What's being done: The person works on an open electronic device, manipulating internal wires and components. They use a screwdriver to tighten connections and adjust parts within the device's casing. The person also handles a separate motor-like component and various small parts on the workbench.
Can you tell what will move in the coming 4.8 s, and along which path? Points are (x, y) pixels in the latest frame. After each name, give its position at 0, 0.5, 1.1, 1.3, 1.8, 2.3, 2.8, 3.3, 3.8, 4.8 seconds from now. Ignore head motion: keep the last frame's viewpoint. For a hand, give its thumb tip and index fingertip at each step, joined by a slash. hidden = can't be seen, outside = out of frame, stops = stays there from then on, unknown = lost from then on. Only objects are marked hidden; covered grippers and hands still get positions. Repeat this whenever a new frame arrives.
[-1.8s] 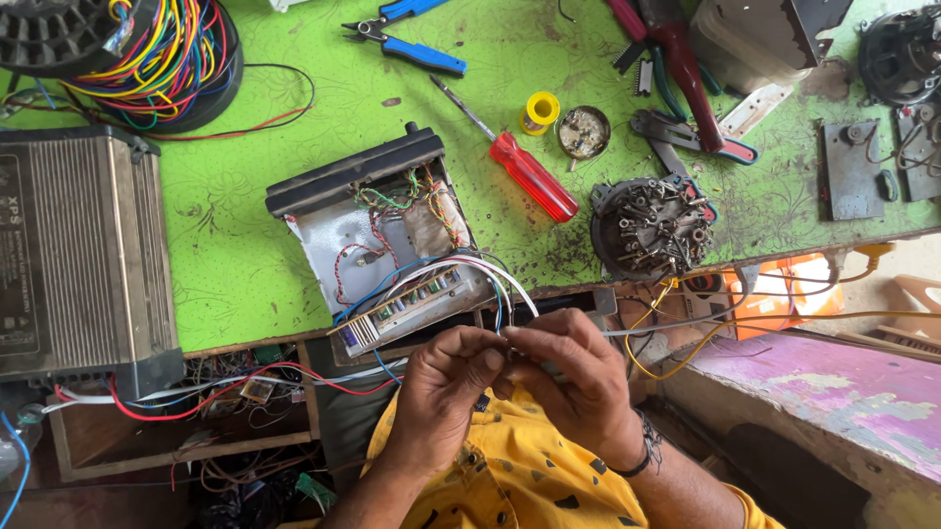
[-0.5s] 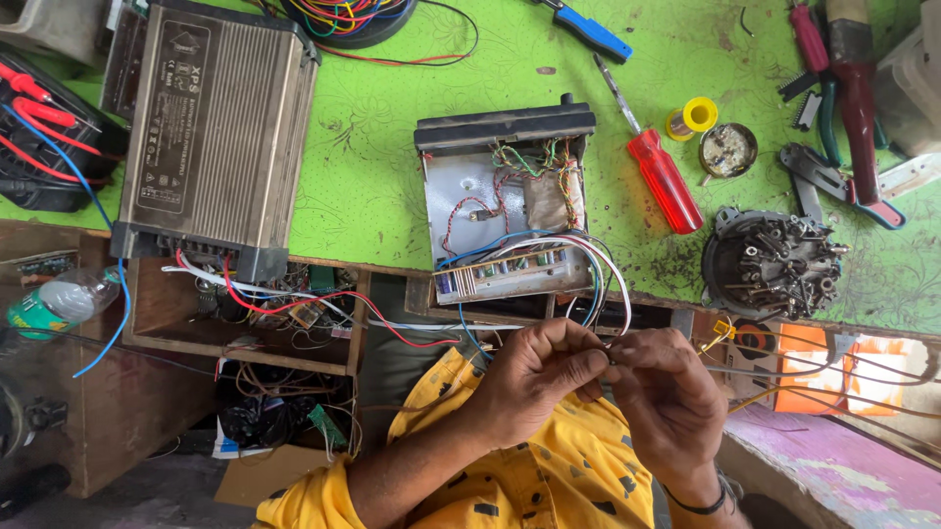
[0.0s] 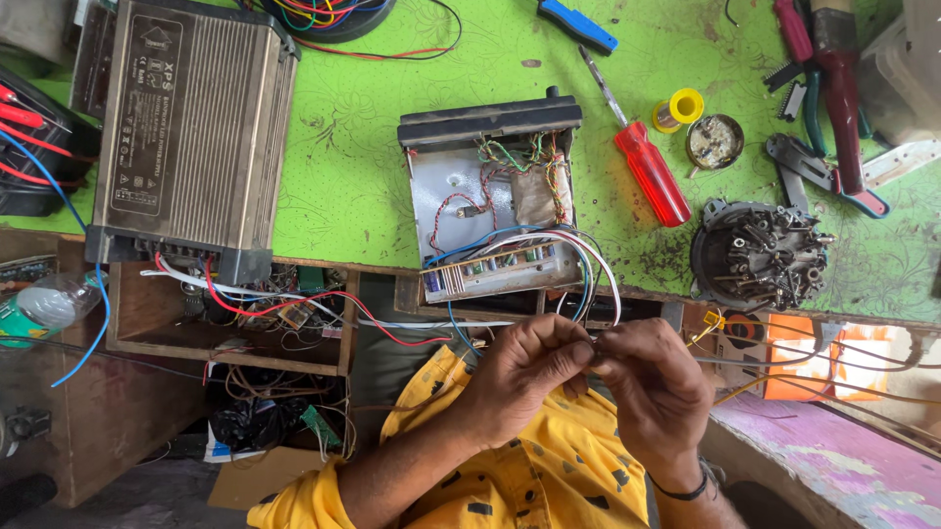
open metal electronic device with black front panel: (491, 197) (491, 197) (491, 197) (491, 197) (491, 197) (486, 200) (494, 184) (497, 182) (494, 172) (464, 216)
bundle of white, blue and red wires: (591, 260) (591, 262) (593, 263) (594, 260) (592, 260) (538, 244) (563, 252) (588, 260) (581, 251) (552, 273)
left hand: (583, 352)/(591, 353) (575, 345)/(584, 345) (572, 343)/(582, 344) (577, 345)/(589, 343) (559, 343)/(569, 339) (450, 322)/(454, 317) (451, 307)/(454, 299) (437, 310)/(426, 303) (446, 310)/(433, 308) (434, 311)/(435, 290)
right hand: (599, 363)/(608, 342) (596, 355)/(601, 331) (595, 356)/(601, 336) (599, 351)/(602, 328) (639, 313)/(636, 303) (516, 281)/(526, 239) (492, 269)/(504, 232) (489, 251)/(505, 225) (488, 244)/(505, 221) (495, 339)/(478, 314)

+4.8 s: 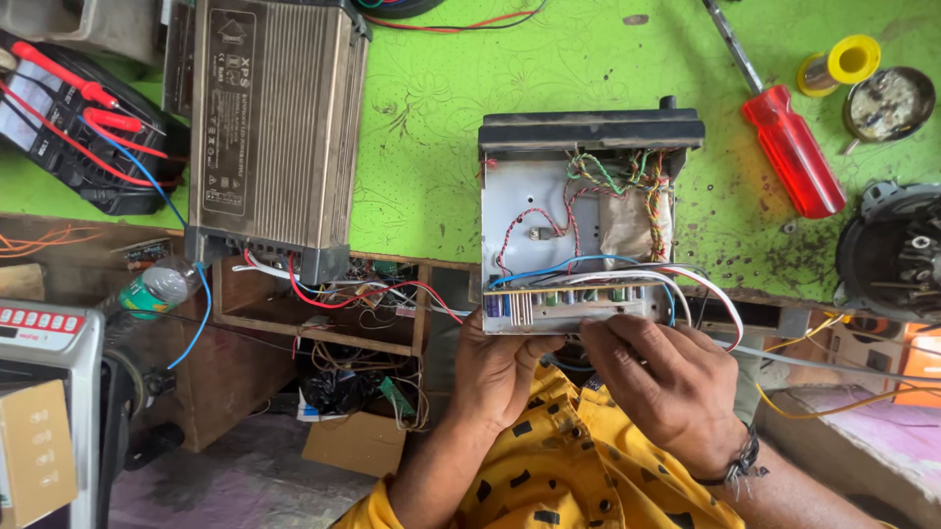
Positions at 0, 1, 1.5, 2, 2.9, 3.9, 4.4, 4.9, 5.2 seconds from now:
open metal electronic device with black front panel: (581, 217) (576, 216) (575, 217) (572, 217) (575, 214) (576, 215) (575, 222) (531, 241) (511, 248)
bundle of white, blue and red wires: (685, 284) (683, 282) (685, 284) (684, 284) (678, 288) (693, 280) (692, 275) (648, 291) (614, 307)
left hand: (532, 315)/(533, 292) (530, 322)/(541, 302) (528, 320)/(540, 304) (525, 325)/(533, 310) (522, 316)/(528, 300) (531, 316)/(545, 303) (540, 320)/(555, 310) (520, 346)/(534, 330) (506, 354)/(520, 339)
right hand: (608, 355)/(591, 328) (605, 363)/(586, 325) (606, 358)/(587, 326) (602, 360)/(586, 326) (598, 359)/(574, 319) (661, 325)/(677, 317) (627, 312)/(642, 309) (588, 327)/(612, 330) (562, 338)/(580, 333)

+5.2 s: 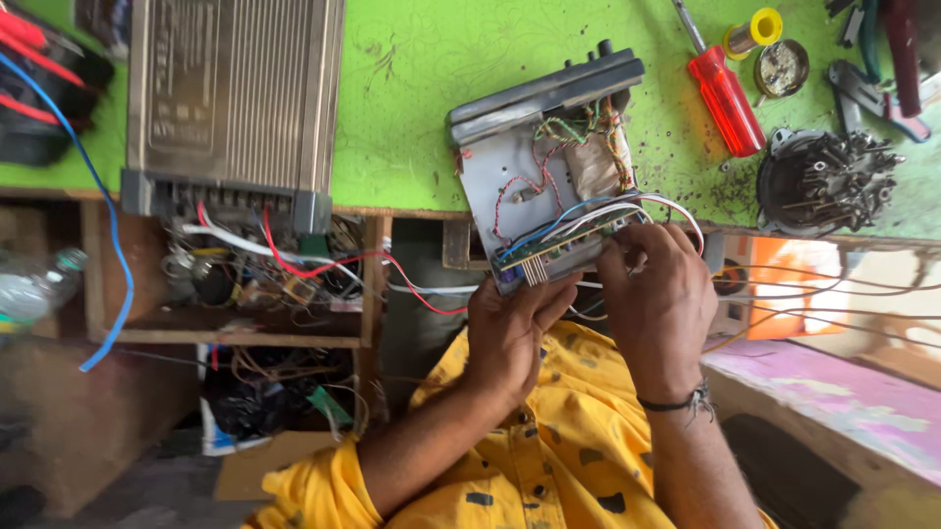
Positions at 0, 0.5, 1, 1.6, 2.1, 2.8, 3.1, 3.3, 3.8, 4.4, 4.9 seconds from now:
open metal electronic device with black front panel: (548, 166) (554, 167) (557, 167) (560, 166) (557, 162) (558, 159) (556, 159) (560, 160) (560, 165) (570, 164) (574, 150)
bundle of white, blue and red wires: (653, 206) (643, 203) (644, 199) (642, 192) (641, 192) (639, 184) (636, 185) (639, 188) (651, 193) (666, 198) (672, 181)
left hand: (540, 276)/(550, 261) (544, 268)/(554, 253) (542, 268)/(552, 253) (551, 264)/(561, 252) (546, 264)/(557, 251) (556, 267)/(556, 242) (551, 267)/(561, 250) (550, 265)/(559, 249) (550, 273)/(563, 259) (552, 273)/(562, 266) (554, 253)/(569, 250)
right hand: (606, 242)/(619, 238) (604, 241)/(621, 239) (606, 240)/(620, 235) (613, 237)/(629, 232) (601, 232)/(622, 240) (609, 230)/(625, 230) (609, 227)/(624, 233) (605, 227)/(622, 230) (619, 234)/(631, 236) (627, 236)/(642, 235) (654, 228)/(660, 222)

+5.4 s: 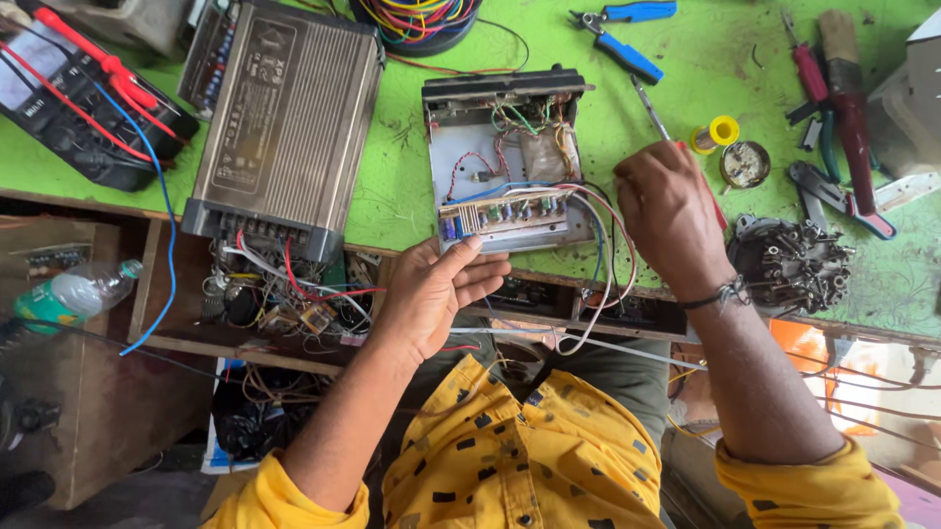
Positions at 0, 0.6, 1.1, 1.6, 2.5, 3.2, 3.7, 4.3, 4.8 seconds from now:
open metal electronic device with black front panel: (507, 165) (522, 136) (521, 130) (539, 85) (587, 19) (579, 27) stops
red-handled screwdriver: (676, 151) (676, 151) (676, 151) (676, 151) (585, 206) (587, 186) (615, 181) (574, 186) (573, 190)
bundle of white, blue and red wires: (612, 235) (613, 163) (616, 157) (646, 145) (726, 113) stops
left hand: (471, 239)/(486, 240) (504, 223)/(511, 211) (489, 224)/(500, 228) (541, 134)/(568, 100) (589, 67)/(609, 1) (591, 72)/(603, 2) (587, 63)/(609, 1) (584, 66)/(608, 5) (583, 73)/(607, 7)
right hand: (627, 178)/(631, 173) (567, 225)/(569, 202) (552, 219)/(555, 197) (608, 162)/(627, 134) (610, 240)/(600, 218) (602, 212)/(590, 195) (606, 207)/(612, 191) (583, 205)/(608, 200) (577, 210)/(575, 202)

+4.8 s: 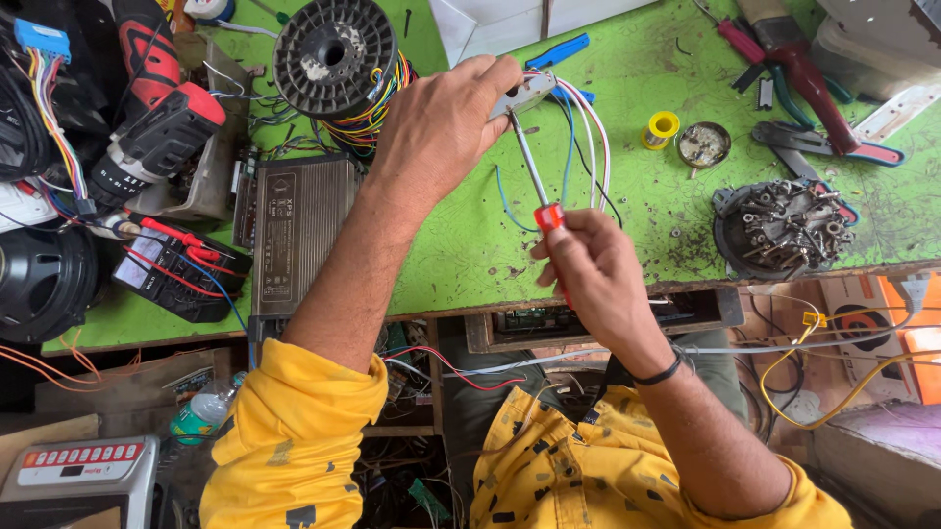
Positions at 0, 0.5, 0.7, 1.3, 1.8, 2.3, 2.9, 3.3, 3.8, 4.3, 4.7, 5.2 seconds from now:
open metal electronic device with black front panel: (500, 97) (501, 95) (500, 96) (502, 95) (505, 98) (507, 113) (490, 153) (495, 189) (496, 193) (500, 179) (512, 181) (520, 182)
red-handled screwdriver: (548, 216) (550, 217) (547, 216) (541, 217) (541, 219) (544, 232) (585, 325) (678, 203) (671, 174) stops
bundle of white, blue and red wires: (588, 132) (588, 132) (588, 132) (588, 132) (588, 132) (588, 132) (588, 132) (588, 132) (588, 132) (547, 197) (552, 203) hidden
left hand: (514, 126)/(508, 75) (516, 127)/(510, 79) (515, 126)/(510, 78) (517, 125)/(509, 78) (515, 126)/(507, 84) (517, 143)/(506, 103) (526, 186)/(533, 140) (550, 236)/(554, 199) (533, 242)/(522, 227) (457, 276)/(446, 259) (486, 258)/(492, 251) (507, 263)/(503, 251)
right hand: (549, 234)/(552, 226) (546, 235)/(559, 225) (553, 233)/(550, 228) (558, 226)/(539, 224) (547, 230)/(543, 223) (527, 238)/(550, 222) (573, 325)/(589, 307) (658, 216)/(689, 196) (564, 271)/(567, 236) (561, 256)/(571, 235) (569, 263)/(578, 241) (550, 247)/(553, 204)

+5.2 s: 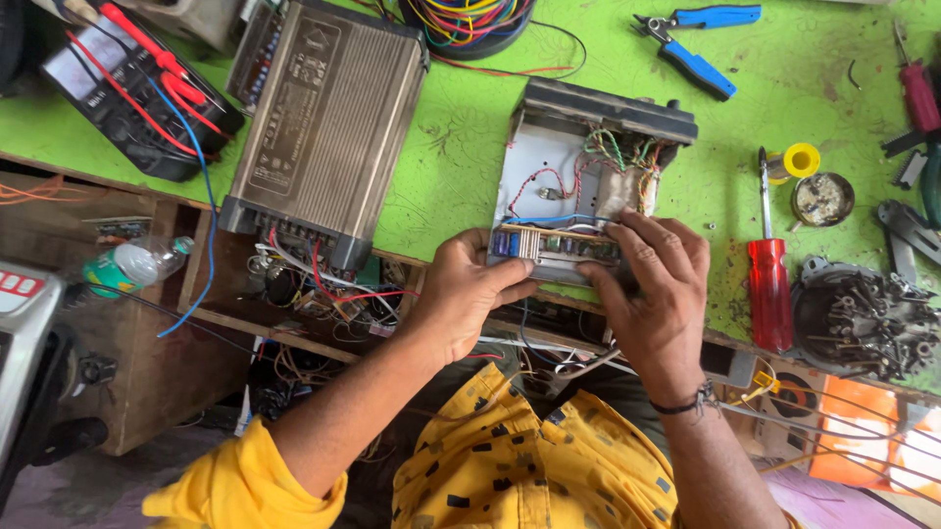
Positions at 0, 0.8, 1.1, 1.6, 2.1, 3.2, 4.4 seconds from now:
open metal electronic device with black front panel: (588, 185) (596, 192) (606, 186) (609, 196) (612, 193) (593, 202) (607, 191)
left hand: (524, 263)/(523, 244) (535, 273)/(531, 242) (544, 274)/(541, 246) (547, 275)/(541, 249) (546, 279)/(542, 255) (542, 284)/(538, 265) (544, 282)/(535, 259)
right hand: (583, 268)/(612, 223) (585, 278)/(618, 238) (594, 274)/(635, 244) (597, 273)/(625, 233) (602, 275)/(628, 241) (635, 290)/(631, 279) (615, 272)/(641, 242)

